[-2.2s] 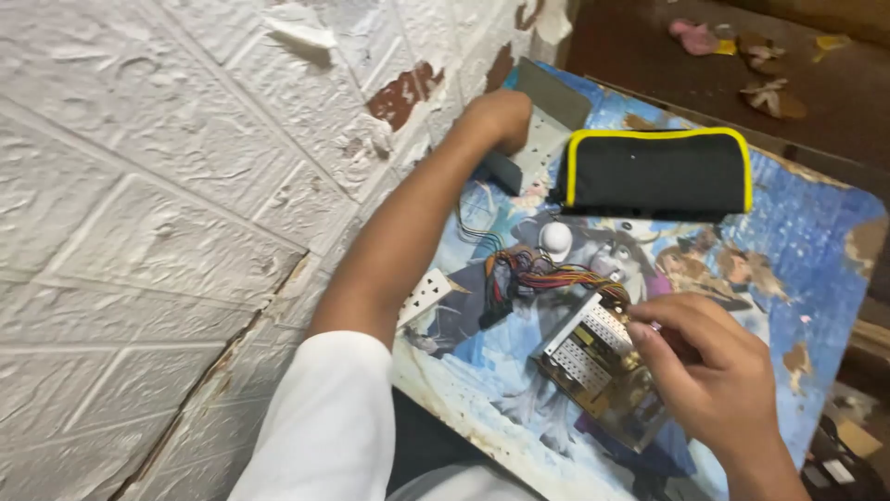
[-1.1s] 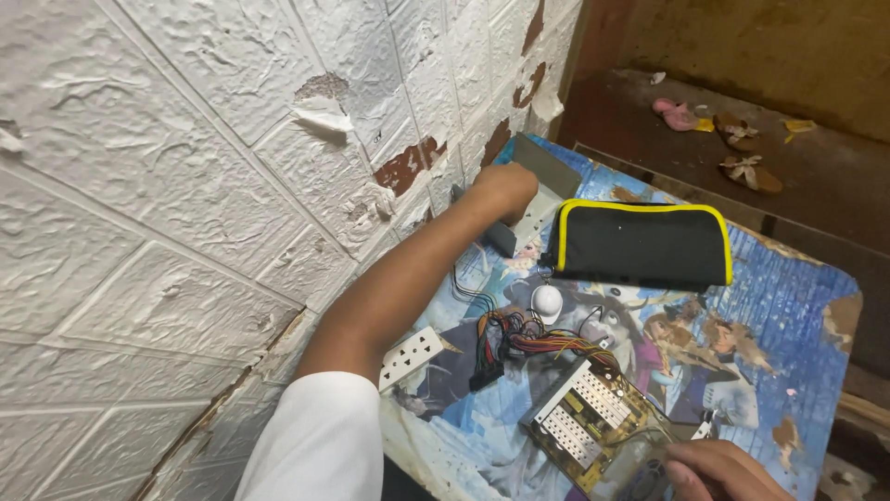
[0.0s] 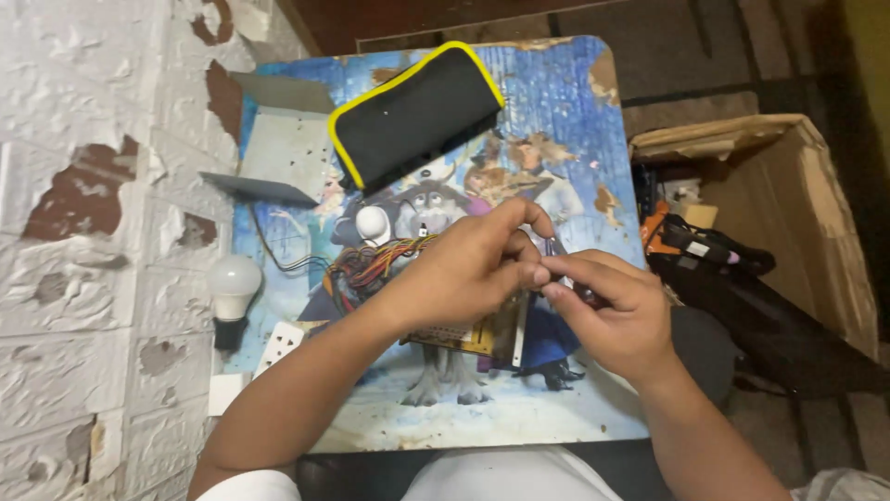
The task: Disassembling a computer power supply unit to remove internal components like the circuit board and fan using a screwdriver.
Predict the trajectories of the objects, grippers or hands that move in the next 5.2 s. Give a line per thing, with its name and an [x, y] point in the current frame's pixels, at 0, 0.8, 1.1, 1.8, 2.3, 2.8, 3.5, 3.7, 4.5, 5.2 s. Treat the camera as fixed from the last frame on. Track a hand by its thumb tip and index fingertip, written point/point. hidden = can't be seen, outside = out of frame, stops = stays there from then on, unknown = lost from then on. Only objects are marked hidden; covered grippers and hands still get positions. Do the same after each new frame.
open power supply unit with coloured wires: [452, 328] [452, 300] [444, 295] [444, 300] [438, 295] stops
red-handled screwdriver: [578, 289] [647, 280] [617, 281] [594, 283] [592, 282] [587, 285] [558, 280] [554, 283] [568, 292] [591, 284]
left hand: [540, 277]/[549, 237] [558, 317]/[560, 251] [533, 291]/[525, 227] [551, 283]/[512, 253] [540, 283]/[510, 262] [526, 295]/[512, 266] [526, 300]/[516, 273] [524, 301]/[514, 274] [525, 287]/[506, 275] [528, 288]/[511, 288]
right hand: [547, 283]/[544, 267] [610, 262]/[608, 257] [587, 281]/[580, 272] [562, 275]/[555, 271] [558, 282]/[548, 275] [560, 279]/[551, 274] [538, 278]/[532, 276] [534, 282]/[530, 282] [551, 295]/[531, 277] [624, 276]/[613, 265]

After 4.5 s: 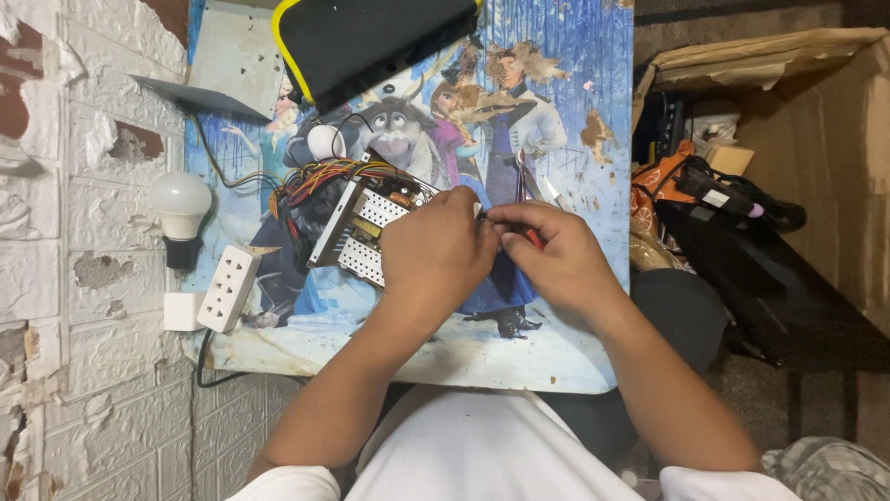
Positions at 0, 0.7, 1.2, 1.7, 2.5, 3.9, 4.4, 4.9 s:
red-handled screwdriver: [528, 234] [556, 227] [554, 225] [544, 246] stops
left hand: [480, 225]/[465, 210] [481, 226]/[468, 225] [483, 225]/[468, 222] [478, 234]/[466, 225] [474, 229]/[464, 221] [475, 228]/[463, 221] [471, 232]/[460, 226] [467, 239]/[461, 224]
right hand: [509, 236]/[489, 214] [592, 220]/[584, 207] [585, 222]/[575, 205] [565, 269]/[561, 238] [554, 271]/[566, 252] [563, 257]/[568, 250] [562, 254]/[571, 246] [557, 258]/[565, 255]

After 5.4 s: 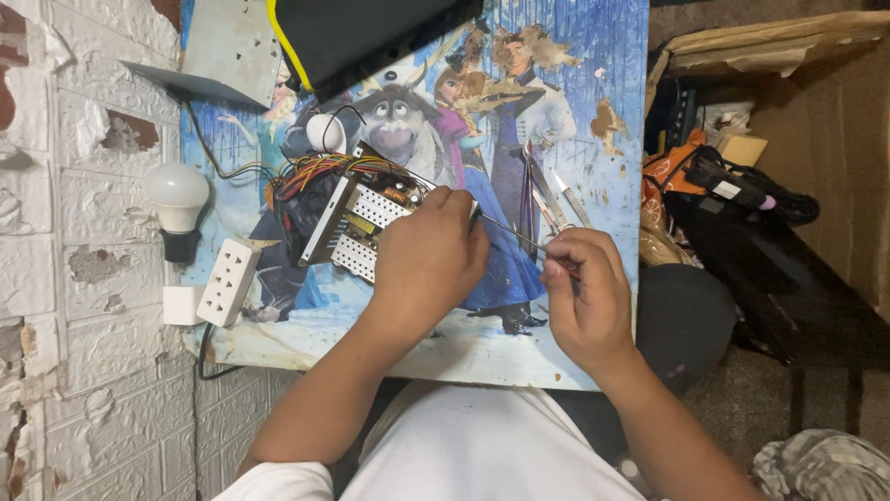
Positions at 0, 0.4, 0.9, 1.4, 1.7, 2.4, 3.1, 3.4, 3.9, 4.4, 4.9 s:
red-handled screwdriver: [537, 246] [536, 249] [538, 242] [542, 241] [542, 237] [533, 237] [521, 234] [526, 229] [528, 231] stops
left hand: [473, 227]/[462, 221] [472, 226]/[461, 218] [471, 224]/[460, 220] [473, 224]/[460, 222] [475, 224]/[461, 223] [469, 219]/[457, 218] [471, 216]/[457, 220] [470, 218]/[455, 219] [463, 228]/[452, 198] [461, 228]/[447, 211] [462, 225]/[448, 212]
right hand: [557, 259]/[552, 249] [560, 265]/[562, 255] [566, 250]/[572, 242] [567, 247]/[581, 238] [568, 246]/[576, 242] [559, 249]/[559, 246] [550, 252]/[535, 236] [548, 246]/[537, 231] [550, 243]/[540, 226] [544, 242]/[539, 234] [540, 248]/[539, 234]

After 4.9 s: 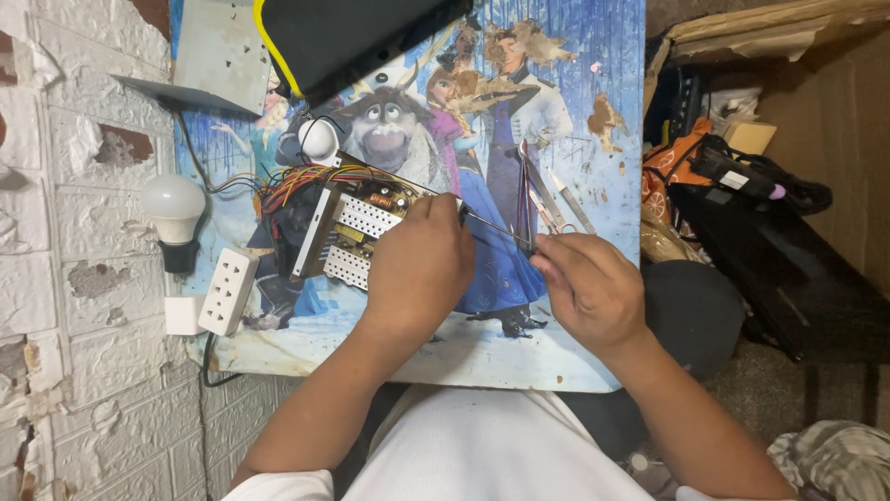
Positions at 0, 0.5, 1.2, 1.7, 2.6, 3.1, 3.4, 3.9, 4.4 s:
right hand: [536, 252]/[534, 238] [538, 255]/[534, 239] [559, 233]/[549, 230] [559, 232]/[567, 219] [549, 242]/[566, 215] [555, 237]/[570, 222] [550, 242]/[566, 223] [552, 236]/[558, 218] [555, 234]/[563, 213]

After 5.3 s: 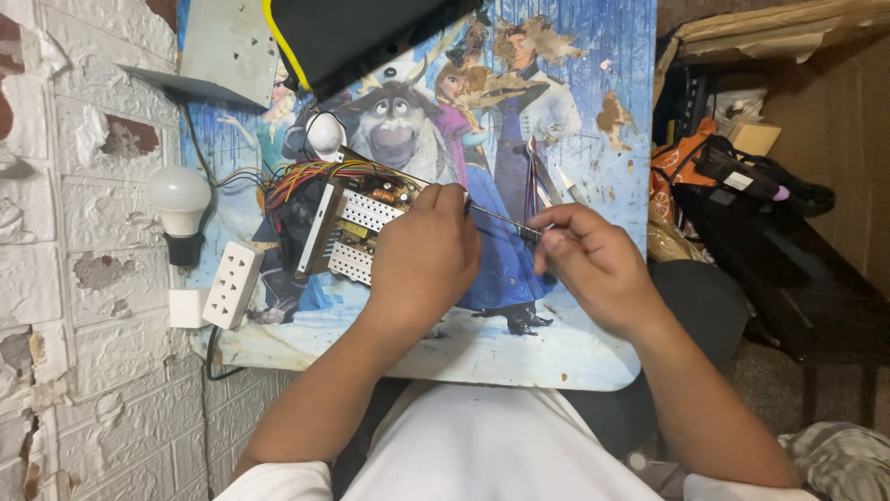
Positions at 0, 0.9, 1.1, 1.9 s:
red-handled screwdriver: [523, 227] [503, 219] stops
left hand: [463, 221]/[452, 210] [466, 224]/[457, 217] [465, 222]/[456, 217] [465, 249]/[456, 206]
right hand: [550, 238]/[528, 222] [520, 230]/[501, 216] [525, 235]/[505, 220] [511, 230]/[493, 211]

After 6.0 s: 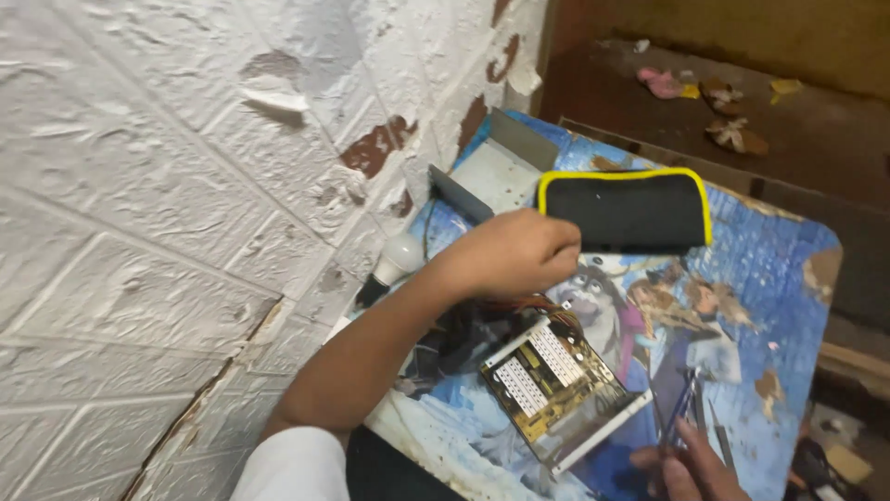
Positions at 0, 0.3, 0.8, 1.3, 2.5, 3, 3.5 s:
open power supply unit with coloured wires: [563, 392] [563, 392] [563, 392] [563, 392] [573, 371] stops
red-handled screwdriver: hidden [648, 429] [711, 481] [707, 479] [691, 494] [686, 493] [674, 480]
left hand: [572, 252]/[548, 263] [626, 400]/[629, 402] [661, 423]/[680, 420] [668, 427]/[675, 424] [645, 443]/[665, 438] [636, 442]/[679, 421] [621, 444]/[623, 374]

